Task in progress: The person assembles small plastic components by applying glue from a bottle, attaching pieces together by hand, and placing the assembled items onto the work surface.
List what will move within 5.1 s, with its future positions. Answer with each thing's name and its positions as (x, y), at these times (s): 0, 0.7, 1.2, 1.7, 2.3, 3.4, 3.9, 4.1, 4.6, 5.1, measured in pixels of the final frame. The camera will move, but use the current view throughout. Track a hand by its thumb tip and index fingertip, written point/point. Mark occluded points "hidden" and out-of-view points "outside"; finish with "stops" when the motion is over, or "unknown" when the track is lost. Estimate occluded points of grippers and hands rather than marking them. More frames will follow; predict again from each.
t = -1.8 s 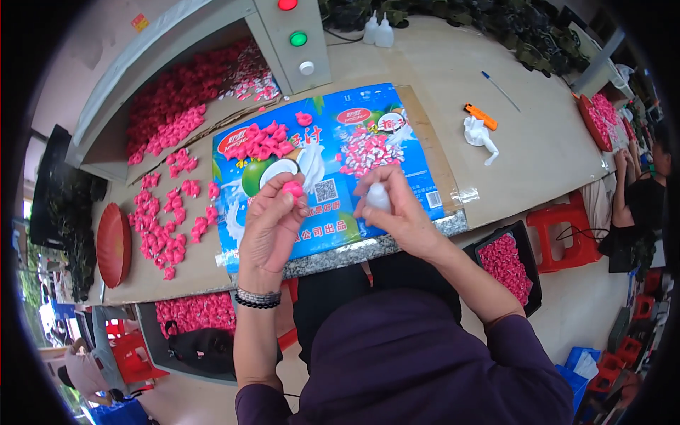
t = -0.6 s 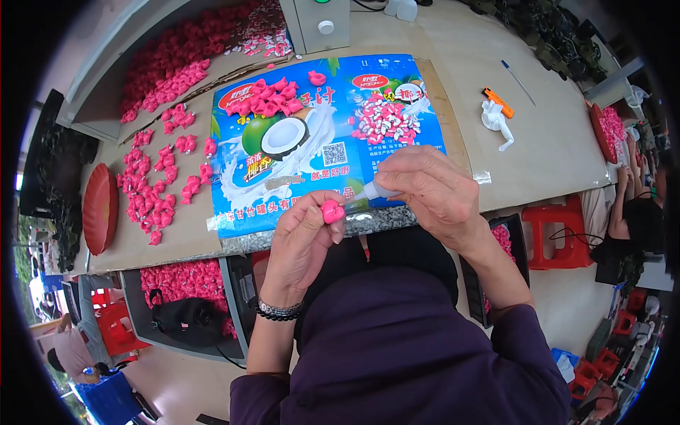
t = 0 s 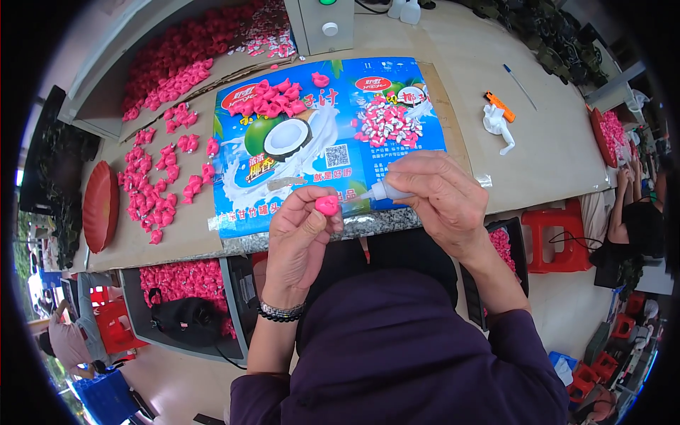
white glue bottle: (393, 190) (390, 195) (426, 161) (433, 144) (419, 156) (403, 189) (408, 196) (404, 196) (394, 192) (391, 189)
pink plastic toy body: (327, 205) (326, 206) (321, 206) (329, 211) (344, 211) (362, 218) (364, 219) (360, 219) (351, 210) hidden
left hand: (319, 207)/(330, 192) (331, 221)/(318, 200) (325, 217)/(317, 200) (325, 218)/(325, 204) (342, 218)/(343, 203) (361, 222)/(364, 206) (364, 223)/(365, 208) (359, 222)/(360, 207) (353, 216)/(353, 202) (194, 134)/(193, 122)
right hand: (399, 194)/(395, 178) (395, 198)/(394, 182) (420, 172)/(427, 143) (421, 146)/(425, 140) (421, 153)/(421, 149) (371, 226)/(383, 204) (368, 224)/(389, 202) (365, 222)/(389, 199) (362, 212)/(375, 189) (362, 197)/(360, 180)

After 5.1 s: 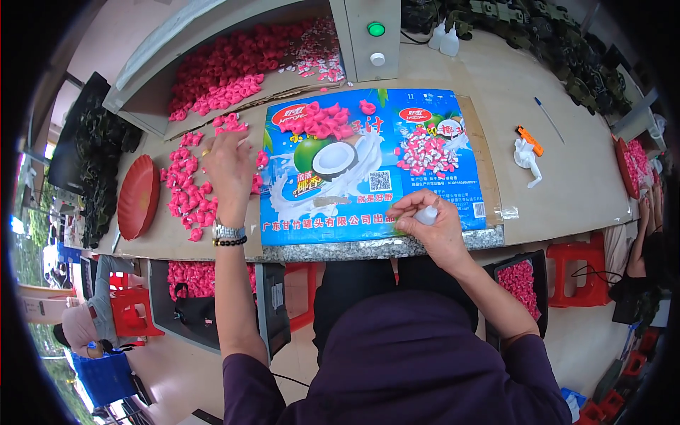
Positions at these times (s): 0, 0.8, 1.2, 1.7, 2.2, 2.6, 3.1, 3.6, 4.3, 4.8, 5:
white glue bottle: (426, 216) (438, 202) (439, 211) (423, 225) (430, 222) (429, 222) (431, 224) (481, 173) (441, 178) (434, 226) (434, 231)
pink plastic toy body: hidden (317, 141) (368, 224) (368, 241) (372, 232) (372, 233) (372, 229) (360, 227) (381, 233) (387, 234) (387, 237)
left hand: (244, 145)/(244, 133) (318, 149)/(316, 140) (349, 214)/(377, 219) (345, 220)/(376, 242) (360, 232)/(375, 229) (370, 244)/(368, 223) (377, 242)/(365, 223) (361, 237)/(357, 220) (376, 240)/(377, 225) (388, 241)/(383, 226) (390, 243)/(387, 229)
right hand: (399, 220)/(399, 205) (421, 214)/(429, 183) (442, 218)/(445, 198) (428, 229)/(427, 215) (434, 229)/(434, 213) (433, 229)/(435, 212) (434, 230)/(437, 214) (467, 183)/(478, 165) (441, 176)/(443, 172) (400, 229)/(407, 223) (399, 236)/(405, 228)

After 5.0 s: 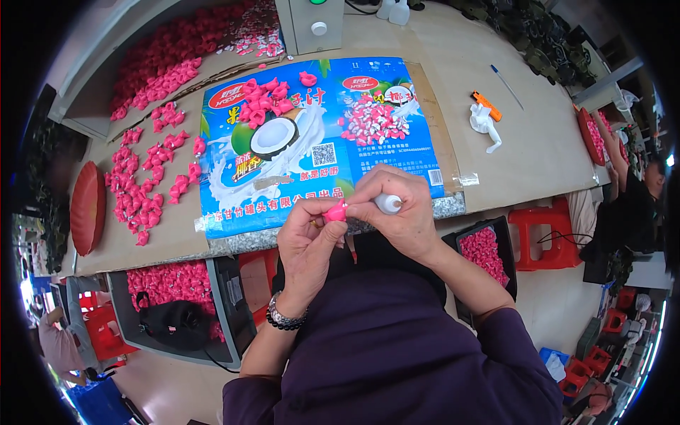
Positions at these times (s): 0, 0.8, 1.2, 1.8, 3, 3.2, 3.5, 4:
white glue bottle: (388, 203) (381, 187) (385, 194) (377, 193) (379, 192) (392, 174) (386, 178) (376, 189)
pink plastic toy body: (335, 214) (338, 218) (343, 218) (334, 214) (168, 180) stops
pink plastic toy body: hidden hidden hidden hidden hidden (282, 138) (308, 195) (315, 211)
left hand: (341, 221)/(335, 206) (343, 222)/(341, 211) (347, 223)/(340, 214) (337, 217)/(330, 212) (260, 118)/(252, 112) (270, 131)/(282, 135) (284, 180)/(315, 190) (287, 187)/(320, 211)
right hand: (350, 211)/(356, 203) (350, 210)/(359, 193) (351, 214)/(359, 181) (346, 206)/(357, 178) (366, 204)/(371, 168) (382, 187)/(382, 157) (393, 183)/(393, 164) (385, 190)/(381, 177)

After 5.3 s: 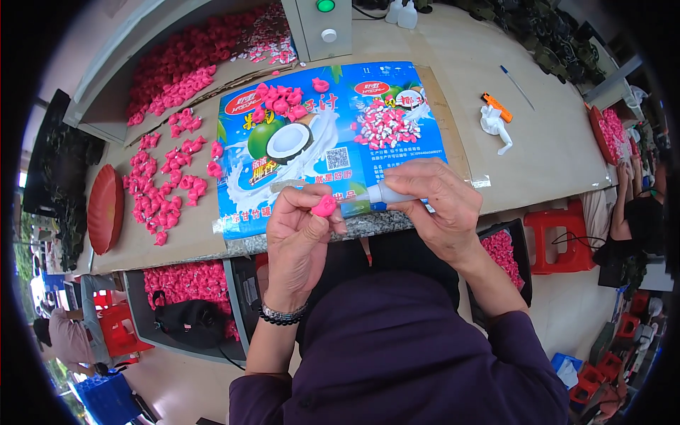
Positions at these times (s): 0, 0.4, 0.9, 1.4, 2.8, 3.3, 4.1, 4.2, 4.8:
white glue bottle: (390, 192) (389, 196) (453, 139) (408, 141) (398, 189) (398, 194) (387, 183) (394, 181) (411, 182)
pink plastic toy body: (324, 206) (325, 206) (329, 211) (342, 214) (358, 218) (359, 217) (281, 176) (222, 157) hidden
left hand: (323, 215)/(315, 203) (328, 219)/(314, 203) (324, 220)/(322, 208) (339, 220)/(337, 212) (353, 221)/(354, 211) (356, 219)/(353, 206) (283, 175)/(281, 169) (233, 156)/(230, 147) (267, 118)/(267, 106)
right hand: (396, 199)/(396, 180) (394, 201)/(393, 183) (432, 146)/(437, 127) (413, 139)/(412, 135) (368, 220)/(375, 197) (362, 215)/(378, 183) (359, 190)/(362, 167) (364, 187)/(368, 167) (379, 188)/(385, 175)

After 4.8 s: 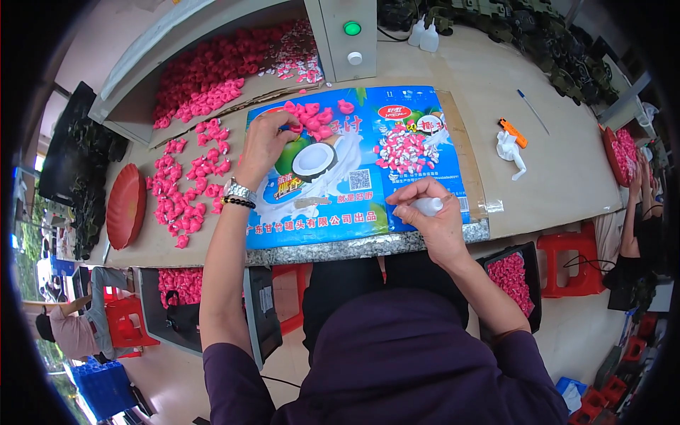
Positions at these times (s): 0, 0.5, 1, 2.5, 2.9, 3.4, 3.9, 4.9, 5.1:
white glue bottle: (427, 206) (430, 202) (432, 206) (416, 217) (412, 221) (419, 217) (474, 161) (443, 204) (424, 228)
pink plastic toy body: (294, 130) (325, 147) (355, 227) (354, 228) (353, 229) (353, 228) (368, 240) (377, 229) (379, 230)
small pink and white piece: hidden hidden hidden hidden hidden hidden hidden (406, 207) (387, 226)
left hand: (293, 135)/(293, 124) (318, 141)/(327, 145) (338, 206)/(360, 225) (345, 230)/(353, 223) (349, 233)/(346, 223) (353, 235)/(344, 226) (362, 247)/(359, 238) (373, 234)/(374, 225) (375, 233)/(376, 222)
right hand: (397, 210)/(403, 198) (414, 210)/(421, 183) (426, 217)/(430, 192) (419, 221)/(420, 206) (415, 229)/(418, 210) (422, 222)/(426, 203) (459, 163)/(469, 154) (417, 201)/(419, 197) (395, 227)/(400, 222)

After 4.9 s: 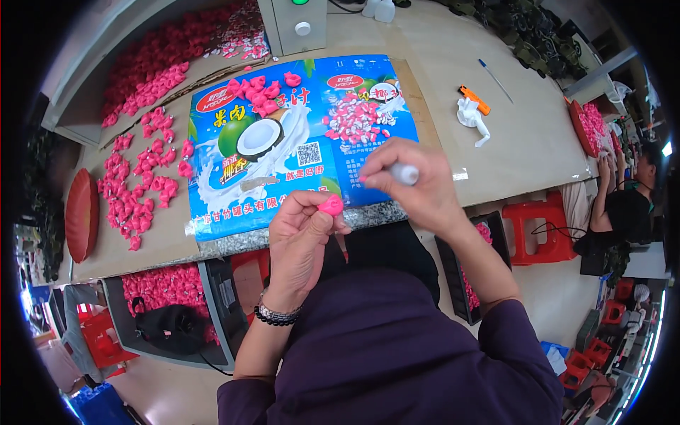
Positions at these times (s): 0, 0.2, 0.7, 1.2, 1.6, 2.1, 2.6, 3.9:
white glue bottle: (403, 173) (384, 200) (380, 184) (375, 190) (373, 191) (387, 171) (396, 181) (377, 195)
pink plastic toy body: (330, 205) (332, 206) (339, 211) (338, 212) (336, 213) (197, 155) hidden hidden
small pink and white piece: (361, 178) (341, 201) (348, 206) (346, 210) (344, 210) hidden hidden hidden
left hand: (327, 211)/(328, 201) (328, 210)/(330, 198) (339, 212)/(339, 203) (334, 213)/(335, 203) (335, 213)/(334, 204) (208, 152)/(204, 145) (273, 107)/(265, 104) (303, 209)/(329, 203)
right hand: (373, 171)/(375, 167) (350, 201)/(355, 195) (349, 209)/(356, 195) (342, 213)/(348, 188) (341, 213)/(345, 187) (356, 184)/(360, 166) (366, 191)/(372, 173) (390, 192)/(386, 182)

